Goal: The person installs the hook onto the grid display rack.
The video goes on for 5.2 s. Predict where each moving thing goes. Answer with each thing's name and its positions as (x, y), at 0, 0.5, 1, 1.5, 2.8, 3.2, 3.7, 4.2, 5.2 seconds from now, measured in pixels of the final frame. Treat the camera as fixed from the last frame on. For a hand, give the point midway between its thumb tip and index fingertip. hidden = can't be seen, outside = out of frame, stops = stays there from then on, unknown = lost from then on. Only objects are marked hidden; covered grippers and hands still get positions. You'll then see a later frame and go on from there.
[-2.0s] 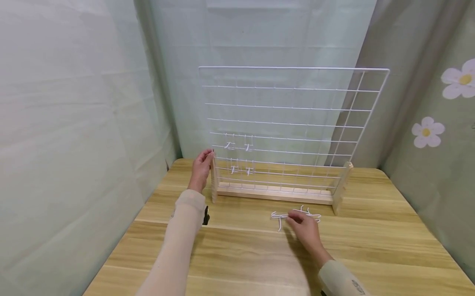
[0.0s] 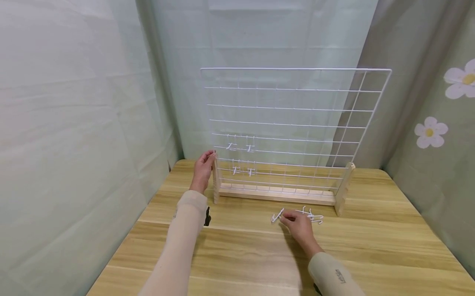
white wire hook: (278, 215) (278, 216) (278, 215) (278, 216) (278, 214) (281, 209) (286, 200) (301, 188) (319, 167)
right hand: (274, 219) (273, 220) (272, 220) (273, 221) (274, 216) (274, 212) (281, 203) (296, 189) (312, 168)

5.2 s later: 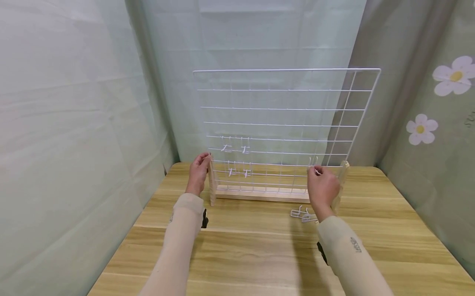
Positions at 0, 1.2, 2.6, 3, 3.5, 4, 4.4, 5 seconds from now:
white wire hook: (314, 166) (333, 146) (327, 150) stops
right hand: (306, 168) (327, 147) (320, 154) (317, 160) (315, 166) (313, 172) (314, 181) (314, 202)

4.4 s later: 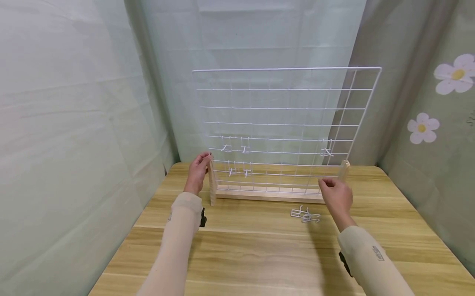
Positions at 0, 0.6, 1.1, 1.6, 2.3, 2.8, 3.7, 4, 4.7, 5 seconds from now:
white wire hook: (311, 217) (311, 217) (311, 217) (311, 217) (309, 221) (308, 222) (307, 223) (303, 224) (294, 225) (294, 225)
right hand: (315, 181) (315, 202) (313, 208) (310, 212) (308, 216) (310, 214) (308, 215) (305, 219) (295, 225) (291, 227)

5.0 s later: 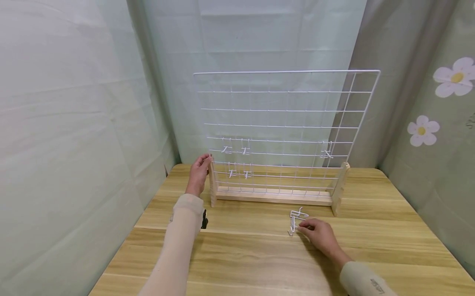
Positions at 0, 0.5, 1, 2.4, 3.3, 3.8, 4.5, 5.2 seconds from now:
white wire hook: (294, 226) (293, 226) (293, 227) (290, 211) (304, 195) (311, 183) (312, 166) (313, 157)
right hand: (291, 228) (290, 229) (289, 230) (284, 215) (297, 197) (304, 185) (305, 168) (306, 160)

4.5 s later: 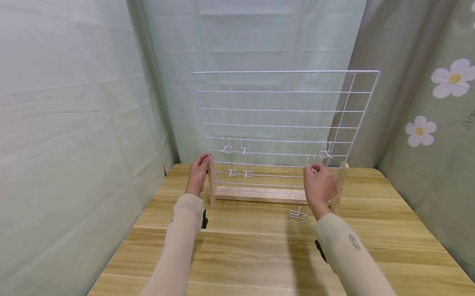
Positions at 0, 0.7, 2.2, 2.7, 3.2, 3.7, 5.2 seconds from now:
white wire hook: (312, 165) (312, 157) (311, 148) (310, 151) stops
right hand: (304, 168) (305, 159) (303, 152) (301, 159) (298, 168) (300, 178) (301, 208)

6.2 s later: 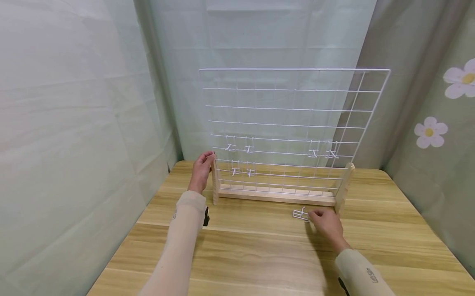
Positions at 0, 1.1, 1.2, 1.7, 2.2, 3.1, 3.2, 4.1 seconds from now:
right hand: (303, 215) (297, 221) (295, 221) (300, 219) (297, 220) stops

